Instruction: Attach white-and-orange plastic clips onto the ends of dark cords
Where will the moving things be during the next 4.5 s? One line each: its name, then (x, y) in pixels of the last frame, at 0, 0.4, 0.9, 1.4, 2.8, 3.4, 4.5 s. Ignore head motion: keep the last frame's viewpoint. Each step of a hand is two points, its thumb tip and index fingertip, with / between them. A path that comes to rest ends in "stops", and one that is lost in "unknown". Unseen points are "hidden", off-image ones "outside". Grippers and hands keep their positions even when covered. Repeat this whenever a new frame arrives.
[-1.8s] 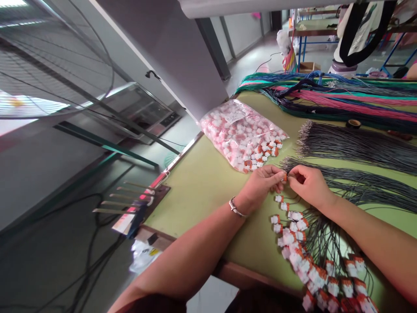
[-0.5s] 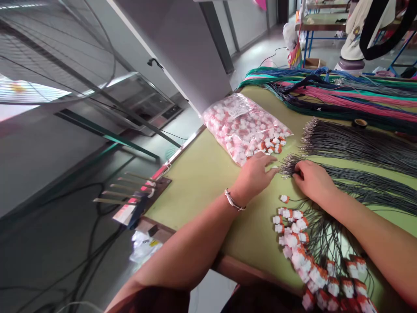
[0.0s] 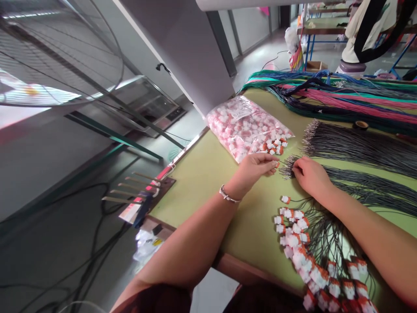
white-and-orange plastic clip: (276, 163) (283, 168) (285, 170) (289, 174) (291, 214) (287, 198) (287, 198)
white-and-orange plastic clip: hidden hidden hidden hidden hidden (266, 157) (284, 170)
dark cord: (293, 169) (294, 170) (294, 172) (295, 173) (305, 207) hidden hidden
left hand: (278, 165)/(279, 162) (285, 167)/(285, 165) (287, 169)/(287, 167) (293, 174)/(289, 172) (293, 202)/(294, 205) (267, 159)/(269, 156) (285, 173)/(289, 169)
right hand: (295, 168)/(294, 172) (298, 171)/(296, 174) (299, 172)/(297, 177) (299, 172)/(296, 176) (296, 177)/(293, 178) (294, 177)/(294, 176) (296, 182)/(298, 180)

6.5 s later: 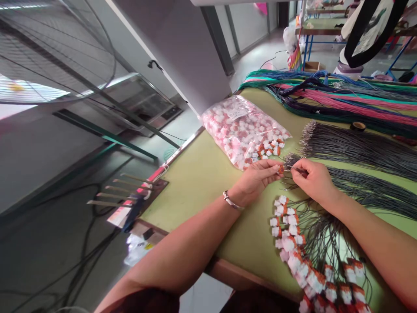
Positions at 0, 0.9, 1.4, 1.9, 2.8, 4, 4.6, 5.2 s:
white-and-orange plastic clip: (281, 170) (286, 174) (285, 174) (287, 177) (279, 204) stops
white-and-orange plastic clip: hidden hidden hidden hidden hidden (265, 151) (288, 173) (289, 173)
dark cord: (293, 170) (293, 175) (293, 174) (292, 177) (295, 207) (295, 207) hidden hidden
left hand: (282, 168)/(282, 165) (288, 174)/(283, 171) (288, 173)/(283, 172) (289, 175)/(284, 175) (287, 192)/(287, 182) (267, 160)/(267, 159) (288, 168)/(286, 169) (291, 171)/(289, 171)
right hand: (294, 171)/(293, 174) (293, 176)/(289, 176) (294, 177)/(292, 177) (292, 179)/(292, 179) (294, 188)/(296, 187) (298, 172)/(297, 172) (299, 170)/(302, 172) (299, 174)/(299, 174)

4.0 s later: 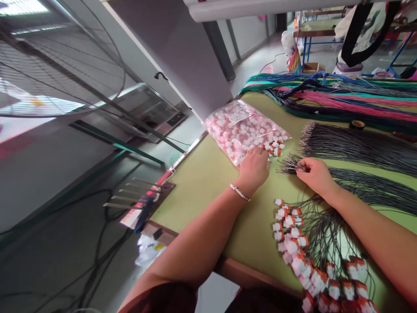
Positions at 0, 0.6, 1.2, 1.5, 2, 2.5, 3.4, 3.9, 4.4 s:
white-and-orange plastic clip: (266, 152) (288, 173) (289, 173) (289, 174) (293, 175) (294, 172) (290, 175) (289, 200) (289, 200)
dark cord: (298, 168) (300, 168) (299, 170) (298, 172) (299, 172) (301, 170) (298, 170) (304, 199) hidden
left hand: (268, 161)/(268, 161) (287, 167)/(286, 169) (291, 171)/(288, 170) (292, 171)/(289, 172) (295, 175)/(291, 174) (295, 173)/(291, 172) (293, 174)/(291, 173) (276, 173)/(279, 174) (269, 163)/(272, 166)

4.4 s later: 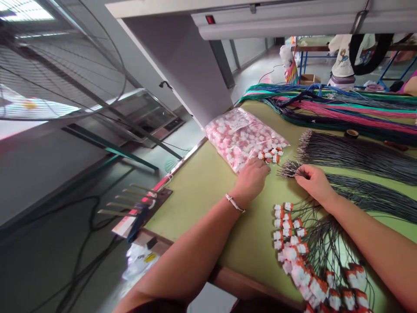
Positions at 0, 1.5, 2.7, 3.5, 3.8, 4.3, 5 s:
white-and-orange plastic clip: hidden (286, 179) (289, 180) (292, 181) (293, 202) (288, 195) (288, 195)
dark cord: (298, 173) (295, 177) (297, 178) (297, 180) (307, 201) (302, 199) hidden
left hand: (268, 171)/(270, 173) (287, 179)/(287, 174) (292, 178)/(288, 180) (294, 180)/(290, 181) (298, 205)/(299, 203) (257, 170)/(260, 172) (256, 166)/(264, 160)

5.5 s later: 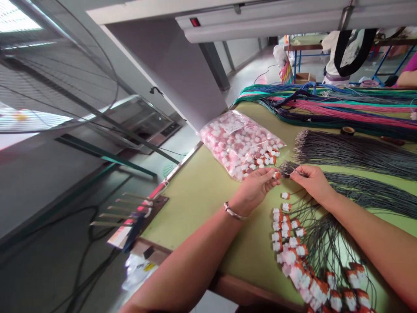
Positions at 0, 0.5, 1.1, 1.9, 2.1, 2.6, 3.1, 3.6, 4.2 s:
white-and-orange plastic clip: (276, 176) (281, 178) (282, 179) (285, 179) (287, 179) (286, 181) (290, 182) (285, 180) (286, 180)
dark cord: (293, 172) (291, 175) (291, 177) (292, 177) (294, 177) (294, 177) (296, 181) (291, 177) (291, 178)
left hand: (279, 171)/(280, 172) (281, 174)/(283, 172) (281, 178)/(279, 175) (287, 183)/(283, 184) (289, 182)/(284, 181) (287, 183)/(282, 182) (292, 186)/(286, 185) (286, 183)/(282, 182) (287, 184)/(282, 183)
right hand: (289, 175)/(295, 182) (288, 178)/(295, 185) (289, 178)/(294, 185) (289, 179)/(294, 185) (289, 178)/(295, 184) (293, 180)/(297, 185) stops

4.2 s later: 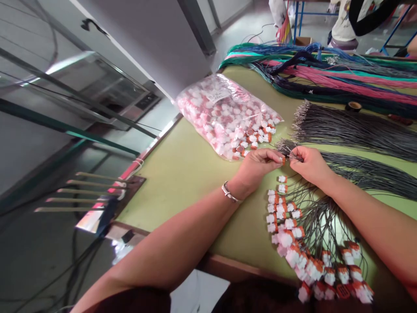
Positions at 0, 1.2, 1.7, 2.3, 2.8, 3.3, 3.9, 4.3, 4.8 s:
white-and-orange plastic clip: (283, 160) (281, 176) stops
white-and-orange plastic clip: hidden hidden (246, 147) (278, 159) (274, 157) (277, 160) (276, 158) (279, 159) (281, 160)
dark cord: (289, 158) (297, 180) hidden hidden hidden hidden hidden hidden hidden
dark cord: hidden (290, 147) (292, 152) (288, 157) (286, 157) (286, 159) (287, 160) (289, 159) (290, 158)
left hand: (284, 165)/(279, 163) (272, 171)/(280, 171) (248, 155)/(253, 155) (284, 162)/(281, 164) (275, 155)/(277, 152) (275, 159)/(275, 154) (276, 160)/(275, 155) (283, 162)/(280, 158) (284, 161)/(279, 157)
right hand: (291, 163)/(293, 164) (291, 152)/(289, 153) (290, 156)/(292, 158) (290, 161)/(292, 161) (287, 158)/(288, 161) (286, 161)/(287, 164) (289, 161)/(291, 166) stops

